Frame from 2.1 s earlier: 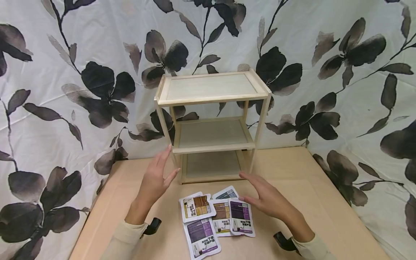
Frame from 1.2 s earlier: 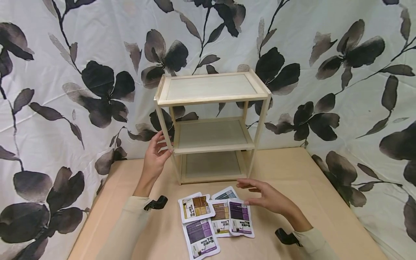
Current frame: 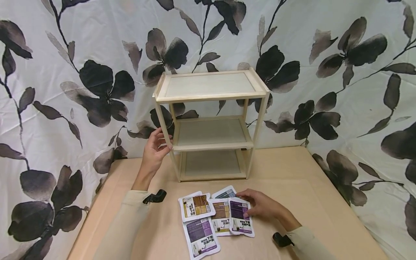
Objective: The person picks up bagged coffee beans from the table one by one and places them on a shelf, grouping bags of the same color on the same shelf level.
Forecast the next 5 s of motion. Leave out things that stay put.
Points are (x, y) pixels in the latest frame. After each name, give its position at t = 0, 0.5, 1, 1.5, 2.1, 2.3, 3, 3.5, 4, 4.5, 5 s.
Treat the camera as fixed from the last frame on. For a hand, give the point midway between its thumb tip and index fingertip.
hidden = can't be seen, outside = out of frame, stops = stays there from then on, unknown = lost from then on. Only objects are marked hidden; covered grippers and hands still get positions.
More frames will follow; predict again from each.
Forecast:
purple and white coffee bag: (240, 217) (240, 217) (238, 216) (235, 217) (235, 217) (236, 214) (236, 204) (234, 191) (233, 177) (232, 169) (234, 156)
right hand: (245, 205) (245, 203) (244, 201) (243, 206) (242, 208) (243, 206) (245, 196) (245, 183) (245, 170) (245, 160) (247, 147)

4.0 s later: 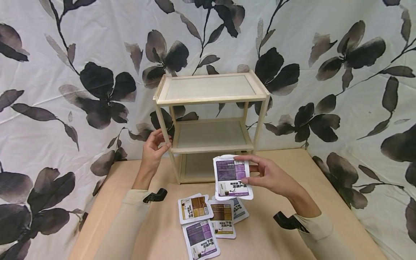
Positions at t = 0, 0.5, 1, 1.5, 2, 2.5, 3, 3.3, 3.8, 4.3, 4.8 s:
purple and white coffee bag: (233, 178) (231, 169) (233, 156) (236, 140) (238, 119) (240, 102) (240, 87) (241, 82) (240, 77) (232, 75) (232, 74)
right hand: (244, 171) (244, 161) (247, 148) (252, 133) (255, 113) (256, 96) (257, 82) (256, 77) (254, 70) (248, 70) (246, 67)

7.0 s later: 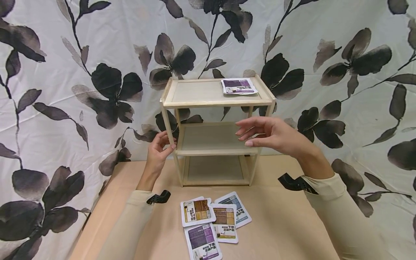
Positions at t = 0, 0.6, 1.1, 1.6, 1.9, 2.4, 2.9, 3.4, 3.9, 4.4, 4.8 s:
yellow-brown and white coffee bag: (198, 212) (198, 212) (198, 212) (198, 212) (198, 212) (198, 212) (198, 212) (198, 212) (196, 208) (198, 203) (199, 201)
right hand: (248, 137) (244, 153) (239, 164) (234, 176) (228, 184) (220, 198) (216, 213) (211, 232) (210, 231) (210, 231) (208, 235)

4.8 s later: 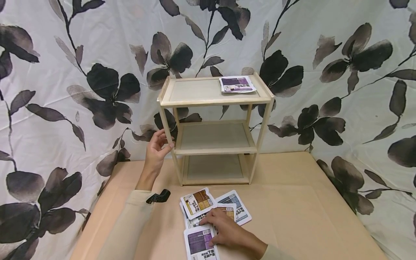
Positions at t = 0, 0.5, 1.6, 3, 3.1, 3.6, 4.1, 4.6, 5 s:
purple and white coffee bag: (202, 248) (201, 250) (203, 237) (207, 237) (207, 236) (208, 231) (210, 216) (210, 202) (211, 193)
right hand: (208, 235) (208, 234) (208, 231) (213, 230) (213, 230) (215, 224) (219, 210) (221, 196) (223, 188)

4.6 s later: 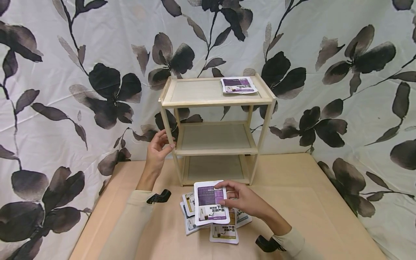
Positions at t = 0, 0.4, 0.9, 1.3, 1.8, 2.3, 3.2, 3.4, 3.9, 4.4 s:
purple and white coffee bag: (211, 203) (212, 194) (215, 185) (217, 176) (218, 167) (219, 154) (217, 128) (217, 122) (216, 107) (213, 95)
right hand: (222, 197) (225, 189) (228, 179) (230, 171) (232, 161) (234, 149) (234, 121) (234, 115) (232, 101) (229, 88)

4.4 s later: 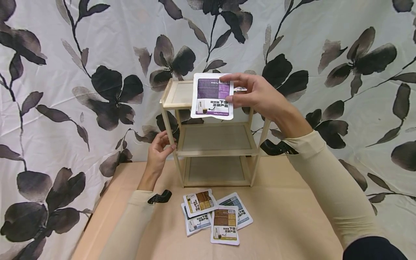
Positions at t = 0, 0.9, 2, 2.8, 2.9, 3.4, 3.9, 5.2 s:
purple and white coffee bag: (213, 96) (207, 85) (199, 88) stops
right hand: (229, 89) (222, 77) (219, 75) (226, 104) (226, 112) (220, 151) (221, 174) (230, 208)

